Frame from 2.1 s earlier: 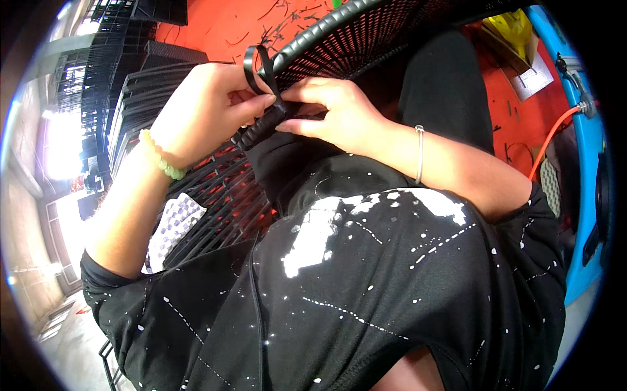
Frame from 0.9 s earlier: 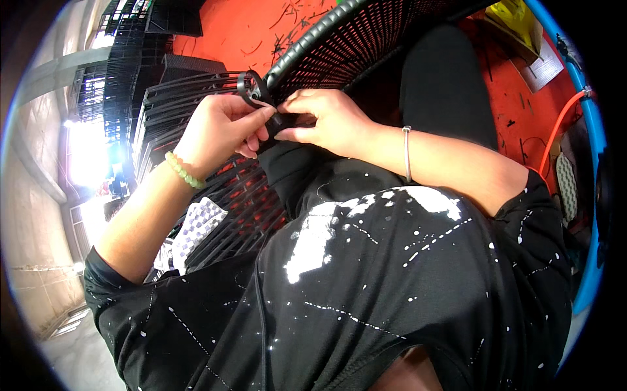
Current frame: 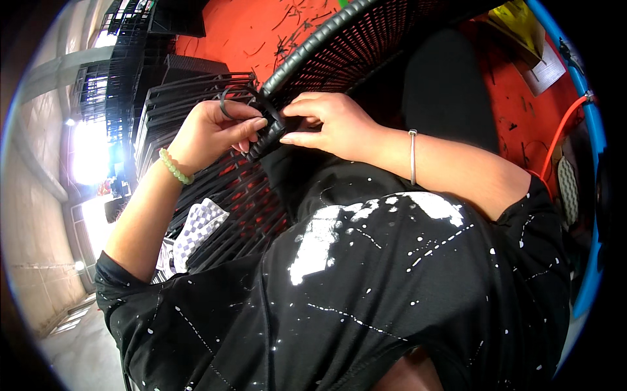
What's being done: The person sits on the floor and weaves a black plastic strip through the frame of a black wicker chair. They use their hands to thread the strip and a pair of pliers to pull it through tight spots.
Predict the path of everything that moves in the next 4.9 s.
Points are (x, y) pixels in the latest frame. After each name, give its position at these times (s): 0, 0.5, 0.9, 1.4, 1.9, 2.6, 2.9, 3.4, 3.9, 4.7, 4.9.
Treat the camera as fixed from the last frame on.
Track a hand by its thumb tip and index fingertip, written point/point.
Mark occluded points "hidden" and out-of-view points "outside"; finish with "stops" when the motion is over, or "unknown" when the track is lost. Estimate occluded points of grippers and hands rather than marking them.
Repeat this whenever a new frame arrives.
black wicker chair panel: (353, 44) (351, 45) (347, 45) (339, 43) (341, 40) (355, 48) (349, 45) (349, 47) (359, 42) (355, 48) (351, 51)
black plastic strip: (230, 96) (229, 99) (229, 98) (286, 126) (332, 77) (266, 92) (264, 80) (260, 71) (264, 69) (347, 85) (342, 122)
left hand: (260, 124)/(262, 125) (262, 125)/(264, 124) (264, 123)/(265, 116) (312, 181)/(295, 183) (272, 141)/(263, 127) (262, 122)/(253, 140) (262, 119)/(252, 140) (270, 143)/(259, 131) (296, 154)/(280, 136) (306, 148)/(290, 130) (305, 150)/(289, 133)
right hand: (288, 142)/(284, 117) (288, 142)/(285, 118) (288, 142)/(285, 117) (302, 168)/(299, 151) (383, 89)/(384, 84) (308, 167)/(294, 129) (305, 160)/(290, 128) (308, 138)/(301, 129) (312, 127)/(299, 110) (322, 108)/(312, 106) (351, 114)/(326, 115)

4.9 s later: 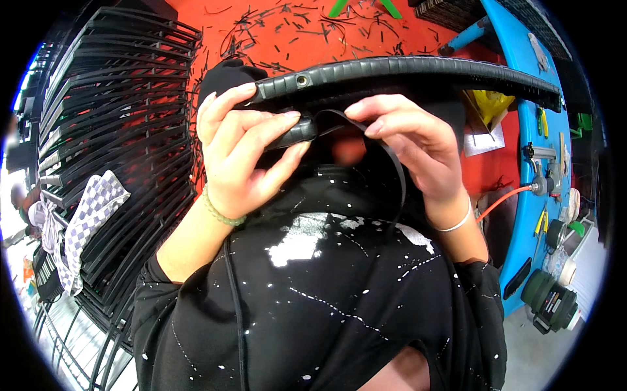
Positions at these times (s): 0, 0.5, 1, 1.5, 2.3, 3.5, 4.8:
black wicker chair panel: (392, 74) (392, 74) (389, 75) (396, 70) (396, 78) (406, 76) (403, 74)
black plastic strip: (377, 139) (364, 125) (367, 97) (363, 62) (373, 67) (325, 78) (342, 173)
left hand: (290, 141)/(291, 119) (291, 141)/(290, 118) (281, 141)/(278, 118) (278, 141)/(278, 121) (275, 156)/(285, 142) (300, 169)/(316, 158) (287, 148)/(297, 123)
right hand: (386, 135)/(366, 125) (387, 153)/(366, 155) (391, 150)/(374, 141) (369, 116)/(354, 97) (357, 160)/(363, 157) (326, 143)/(334, 131) (406, 162)/(382, 168)

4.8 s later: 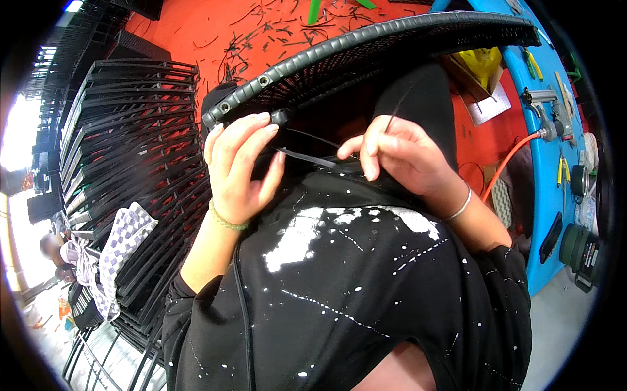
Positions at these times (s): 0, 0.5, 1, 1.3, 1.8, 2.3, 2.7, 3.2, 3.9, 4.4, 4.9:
black wicker chair panel: (358, 54) (357, 55) (341, 64) (334, 66) (335, 67) (337, 61) (388, 52) (406, 40) (400, 41) (409, 42) (374, 46)
black plastic strip: (318, 161) (322, 144) (303, 154) (297, 158) (296, 157) (287, 154) (300, 150) (319, 157) (325, 136) (285, 147) (302, 155)
left hand: (274, 152)/(272, 126) (270, 148)/(263, 122) (269, 153)/(257, 126) (269, 154)/(255, 126) (267, 155)/(253, 127) (266, 158)/(252, 134) (258, 160)/(247, 135) (260, 150)/(241, 121) (253, 146)/(238, 121) (261, 165)/(232, 122) (283, 175)/(286, 155)
right hand: (378, 135)/(357, 148) (343, 102)/(322, 101) (322, 139)/(308, 114) (312, 151)/(317, 145) (314, 152)/(322, 146) (306, 155)/(308, 131) (324, 139)/(331, 122) (358, 124)/(336, 151) (366, 95)/(335, 92) (308, 161)/(324, 155) (334, 178)/(323, 160)

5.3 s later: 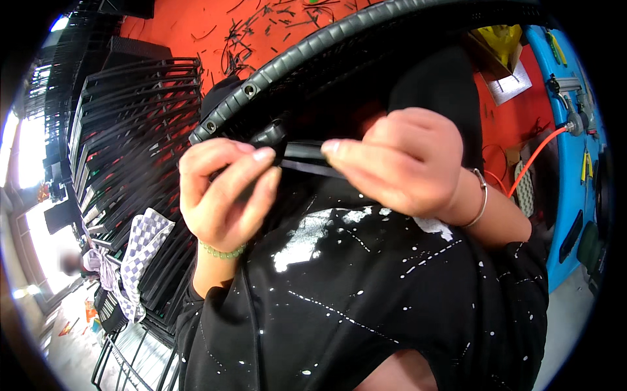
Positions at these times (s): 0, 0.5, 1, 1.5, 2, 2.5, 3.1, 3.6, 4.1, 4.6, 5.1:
black wicker chair panel: (353, 44) (345, 48) (338, 47) (340, 48) (339, 48) (336, 53) (334, 50) (340, 46) (351, 42) (359, 36) (351, 43)
black plastic strip: (309, 166) (306, 135) (299, 131) (292, 135) (290, 135) (288, 137) (290, 135) (299, 140) (284, 131) (283, 126) (226, 128)
left hand: (276, 169)/(265, 153) (278, 158)/(261, 130) (276, 154)/(260, 129) (274, 153)/(260, 131) (276, 154)/(261, 133) (277, 155)/(262, 135) (273, 152)/(259, 132) (263, 148)/(256, 127) (259, 116)/(253, 108) (243, 113)/(259, 97) (166, 148)/(172, 136)
right hand: (344, 160)/(340, 153) (334, 140)/(336, 131) (327, 144)/(326, 134) (316, 147)/(319, 140) (313, 139)/(309, 124) (315, 147)/(322, 142) (312, 146)/(324, 140) (317, 146)/(335, 144) (298, 143)/(317, 140) (299, 141)/(306, 127) (299, 171)/(288, 123)

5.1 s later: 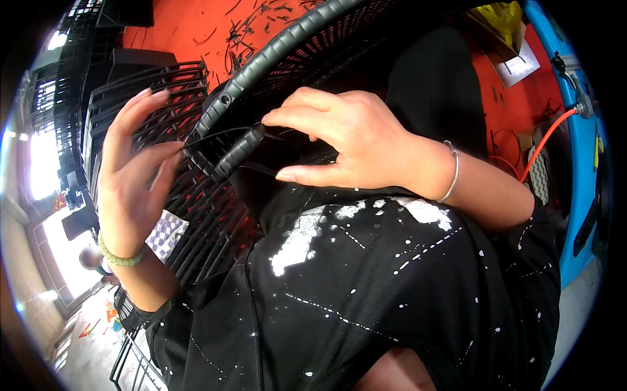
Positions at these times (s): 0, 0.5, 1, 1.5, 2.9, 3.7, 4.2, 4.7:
black wicker chair panel: (328, 37) (327, 33) (331, 34) (326, 38) (334, 25) (352, 18) (350, 21) (348, 32)
black plastic strip: (218, 134) (201, 142) (211, 130) (213, 148) (247, 78) (219, 90) (225, 93) (193, 119)
left hand: (167, 156)/(170, 146) (163, 167)/(162, 161) (184, 173)/(173, 173) (176, 168)/(166, 189) (221, 139)/(229, 115) (188, 123)/(186, 105) (202, 119)/(201, 101) (271, 154)/(269, 152)
right hand: (290, 168)/(274, 124) (282, 152)/(265, 119) (274, 151)/(265, 122) (270, 154)/(259, 125) (271, 115)/(264, 112) (247, 110)/(251, 112) (248, 103)/(256, 106) (247, 127)/(253, 126)

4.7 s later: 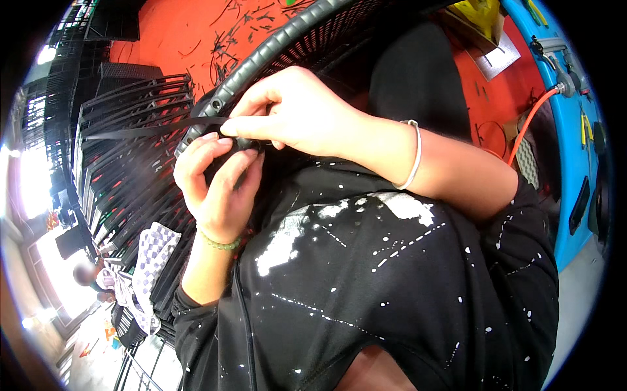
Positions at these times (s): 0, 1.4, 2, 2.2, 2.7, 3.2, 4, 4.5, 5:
black wicker chair panel: (318, 34) (309, 42) (306, 46) (303, 45) (300, 48) stops
black plastic strip: (176, 125) (259, 158) (264, 157) (280, 177) (278, 152) (286, 156) (290, 158) (290, 155) (292, 152)
left hand: (251, 156)/(249, 153) (253, 207)/(243, 207) (268, 221)/(269, 216) (278, 215)/(278, 210) (252, 197)/(247, 178) (226, 169)/(203, 140) (231, 162)/(216, 138) stops
right hand: (226, 130)/(232, 129) (248, 121)/(243, 111) (260, 168)/(266, 137) (259, 147)/(269, 133) (298, 158)/(310, 156) (313, 172)/(324, 168) (319, 175)/(332, 172) (323, 170)/(333, 167) (326, 162)/(333, 159)

